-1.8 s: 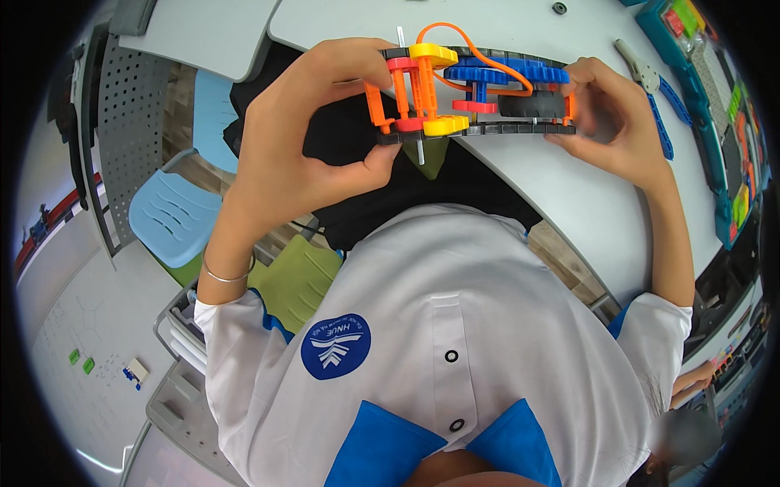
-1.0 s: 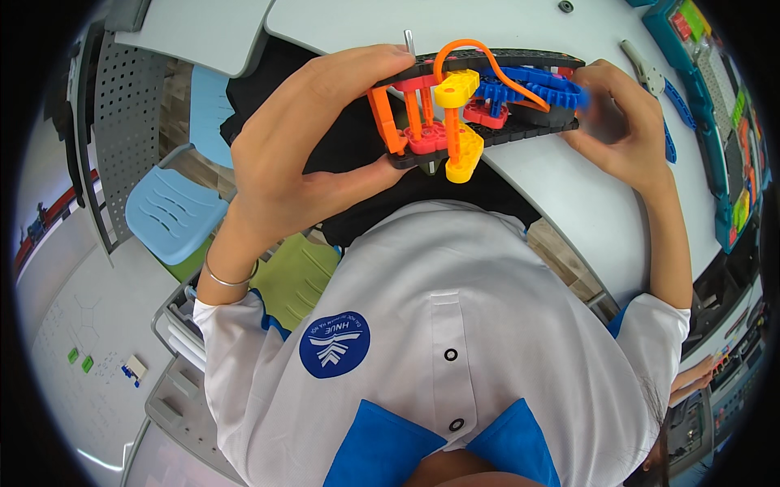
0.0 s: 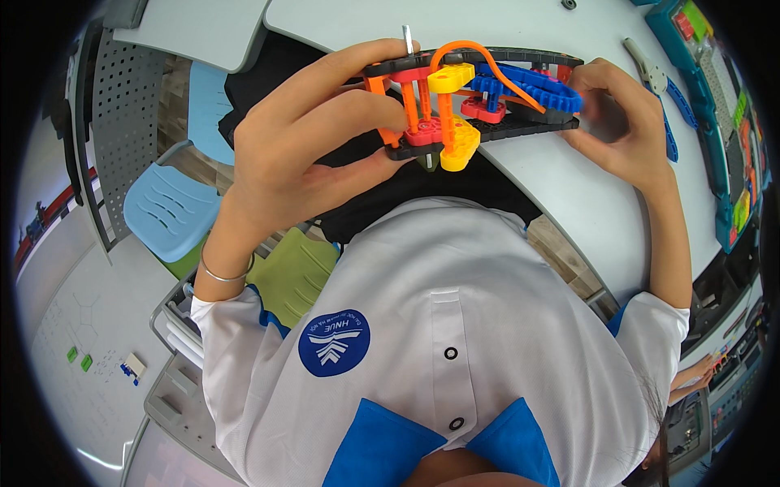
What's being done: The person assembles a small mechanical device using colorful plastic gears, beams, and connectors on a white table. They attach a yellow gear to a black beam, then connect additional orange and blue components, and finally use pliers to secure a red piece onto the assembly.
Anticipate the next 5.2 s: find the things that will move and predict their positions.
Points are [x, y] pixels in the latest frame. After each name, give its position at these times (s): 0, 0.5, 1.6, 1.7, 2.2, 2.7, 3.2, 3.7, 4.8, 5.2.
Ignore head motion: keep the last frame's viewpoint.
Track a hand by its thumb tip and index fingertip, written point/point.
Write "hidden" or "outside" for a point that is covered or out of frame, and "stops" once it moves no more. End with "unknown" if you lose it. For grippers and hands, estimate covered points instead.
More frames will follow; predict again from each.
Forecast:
colorful gear and wheel assembly: [475, 97] [478, 103] [482, 83] [478, 80] [487, 37] [491, 32] [511, 10] outside outside outside
black beam with yellow angled arm: [485, 134] [486, 139] [486, 119] [482, 115] [492, 67] [504, 65] [509, 40] [607, 3] [518, 5] [433, 75]
red square plate with metal axle: [424, 131] [426, 141] [421, 118] [417, 115] [432, 60] [459, 65] hidden hidden outside [493, 7]
left hand: [380, 146]/[386, 118] [381, 148]/[398, 124] [398, 130]/[395, 45] [402, 129]/[390, 38] [430, 88]/[405, 20] [430, 98]/[424, 36] [445, 74]/[445, 26] outside outside [460, 34]/[460, 6]
right hand: [566, 126]/[568, 85] [565, 123]/[571, 89] [570, 111]/[575, 75] [569, 113]/[574, 72] [575, 84]/[576, 36] [580, 71]/[586, 29] [518, 66]/[503, 27] [574, 28]/outside [547, 22]/outside [497, 39]/[474, 8]

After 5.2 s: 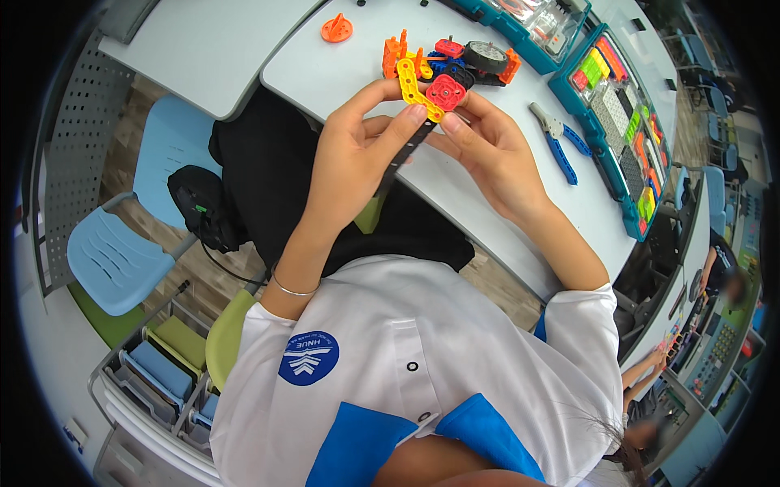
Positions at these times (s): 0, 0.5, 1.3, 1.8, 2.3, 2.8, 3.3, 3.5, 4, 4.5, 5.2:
black beam with yellow angled arm: [413, 138] [400, 164] [388, 172] [394, 152] [410, 121] [402, 126] stops
red square plate with metal axle: [445, 93] [432, 141] [433, 150] [459, 133] [489, 88] [462, 117] [448, 148] [443, 153] [383, 147] [389, 163] hidden
gray pliers with blue handles: [555, 130] [555, 130] [555, 130] [555, 130] [555, 130] [555, 130] [555, 130] [555, 130] [553, 132] [469, 184] [460, 188]
left hand: [424, 111]/[420, 90] [423, 147]/[421, 144] [426, 155]/[418, 156] [426, 140]/[415, 141] [432, 132]/[422, 101] [438, 143]/[445, 127] [431, 149]/[442, 131] [430, 150]/[441, 128] [368, 143]/[387, 144] [370, 131]/[405, 151] [397, 140]/[415, 176]
right hand: [448, 115]/[430, 92] [443, 153]/[432, 124] [439, 160]/[435, 140] [460, 145]/[455, 115] [493, 98]/[479, 74] [468, 134]/[456, 101] [450, 167]/[443, 127] [441, 174]/[434, 130] [547, 147]/[562, 119] [479, 211]/[473, 164] [473, 214]/[466, 166]

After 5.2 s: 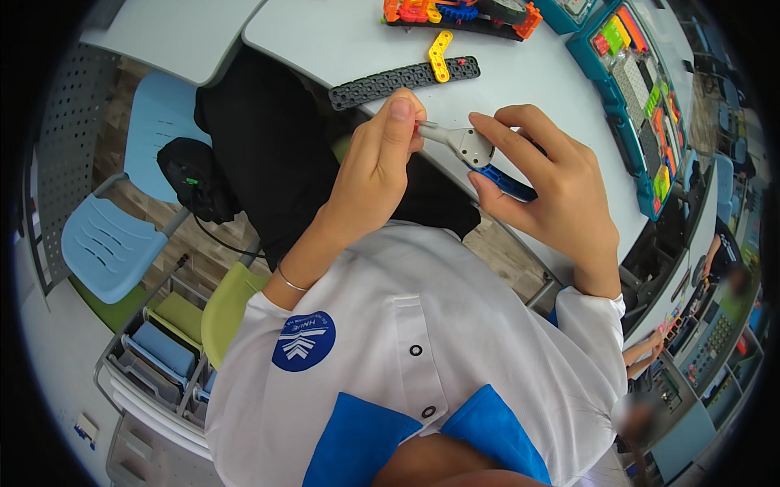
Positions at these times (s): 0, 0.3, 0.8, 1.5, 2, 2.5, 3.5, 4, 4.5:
red square plate with metal axle: hidden hidden hidden [418, 112] [457, 122] stops
gray pliers with blue handles: [473, 149] [473, 151] [455, 167] [520, 102] [523, 106] [514, 103] [524, 92] [540, 94] [540, 94]
small red connector pin: hidden hidden hidden [476, 73] [473, 73] [427, 59] hidden hidden hidden
left hand: [398, 94]/[419, 135] [410, 100]/[419, 138] [394, 104]/[391, 132] [421, 87]/[416, 91] [440, 80]/[437, 68] [420, 64]/[421, 60] [429, 61]/[425, 56] [439, 55]/[446, 45] [444, 54]/[448, 52]
right hand: [484, 179]/[478, 124] [484, 180]/[482, 129] [462, 199]/[463, 147] [522, 124]/[526, 93] [522, 133]/[524, 91] [518, 132]/[513, 87] [515, 97]/[511, 68] [453, 79]/[459, 52] [455, 80]/[469, 46]

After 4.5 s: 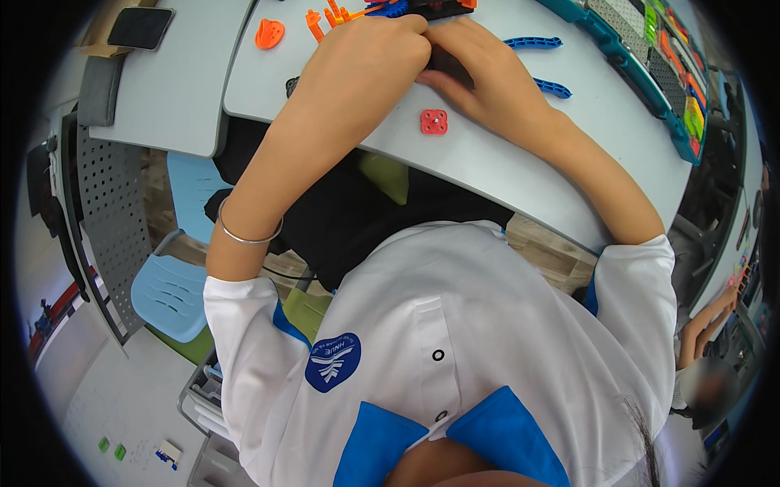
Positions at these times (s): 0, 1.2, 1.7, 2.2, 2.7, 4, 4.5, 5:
black beam with yellow angled arm: [292, 86] [292, 86] [392, 97] [396, 94] [414, 93] [409, 88] stops
gray pliers with blue handles: [514, 61] [499, 67] [492, 72] [458, 65] [479, 83] [526, 105] [550, 50] [541, 55]
small red connector pin: [396, 76] [396, 76] [396, 76] [408, 97] hidden [458, 90] hidden hidden
left hand: [401, 59]/[404, 55] [384, 115]/[368, 89] [422, 106]/[406, 80] [426, 103]/[409, 79] [441, 100]/[427, 77] [428, 79]/[433, 67] [463, 85]/[468, 77] [464, 86]/[462, 80]
right hand: [425, 78]/[420, 41] [544, 86]/[528, 42] [540, 100]/[533, 42] [499, 74]/[484, 33] [536, 100]/[497, 68] [544, 133]/[573, 84] [550, 82]/[578, 43] [543, 86]/[569, 47]

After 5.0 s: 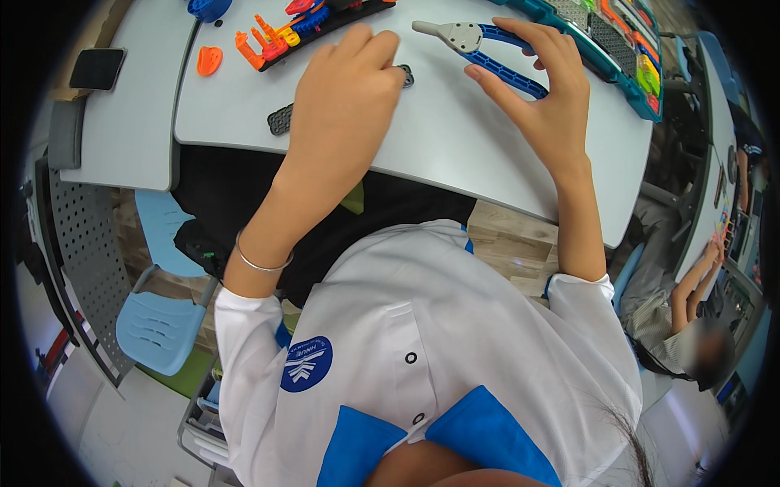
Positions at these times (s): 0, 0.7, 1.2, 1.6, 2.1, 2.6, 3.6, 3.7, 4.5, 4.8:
black beam with yellow angled arm: [341, 97] [341, 97] [331, 77] [331, 94] [351, 103] [353, 101] [361, 114] [359, 109] [368, 127] [353, 137]
red square plate with metal axle: [369, 122] [369, 122] [369, 122] [385, 95] [408, 88] [415, 84] [409, 105] [412, 95] [421, 123] [407, 135]
left hand: [393, 84]/[390, 79] [396, 112]/[391, 56] [355, 120]/[327, 67] [340, 120]/[326, 82] [350, 119]/[336, 88] [355, 116]/[337, 85] [365, 131]/[342, 97] [359, 126]/[339, 92] [364, 146]/[351, 119] [398, 165]/[354, 113]
right hand: [474, 71]/[495, 25] [470, 67]/[491, 24] [378, 120]/[377, 85] [399, 105]/[391, 88] [414, 68]/[424, 90] [417, 66]/[416, 79] [413, 92]/[413, 77] [409, 95]/[405, 76] [414, 127]/[412, 110] [404, 143]/[398, 114]

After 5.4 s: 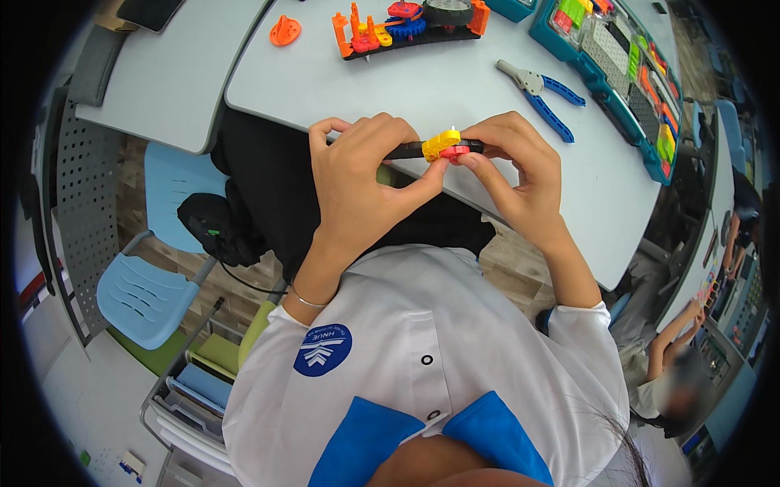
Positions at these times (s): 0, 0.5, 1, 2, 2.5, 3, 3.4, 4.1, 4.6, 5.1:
black beam with yellow angled arm: [406, 150] [418, 176] [546, 145] [462, 79] [413, 50] [423, 42] [426, 43] [426, 41] [481, 8] [492, 13]
red square plate with metal axle: [455, 152] [452, 121] [487, 130] hidden hidden hidden hidden hidden hidden hidden
left hand: [441, 163]/[411, 153] [434, 151]/[431, 157] [359, 35]/[330, 11] [360, 63]/[355, 34] [352, 69]/[349, 25] [348, 62]/[346, 23] [348, 61]/[348, 22] [345, 66]/[347, 23] [345, 56]/[339, 16] [179, 25]/[157, 23]
right hand: [465, 159]/[459, 132] [452, 171]/[432, 142] [494, 135]/[510, 104] [505, 92]/[498, 71] [457, 52]/[453, 32] [471, 44]/[463, 27] [472, 39]/[464, 26] [468, 38]/[464, 29] [525, 23]/[510, 15] [529, 27]/[513, 18]

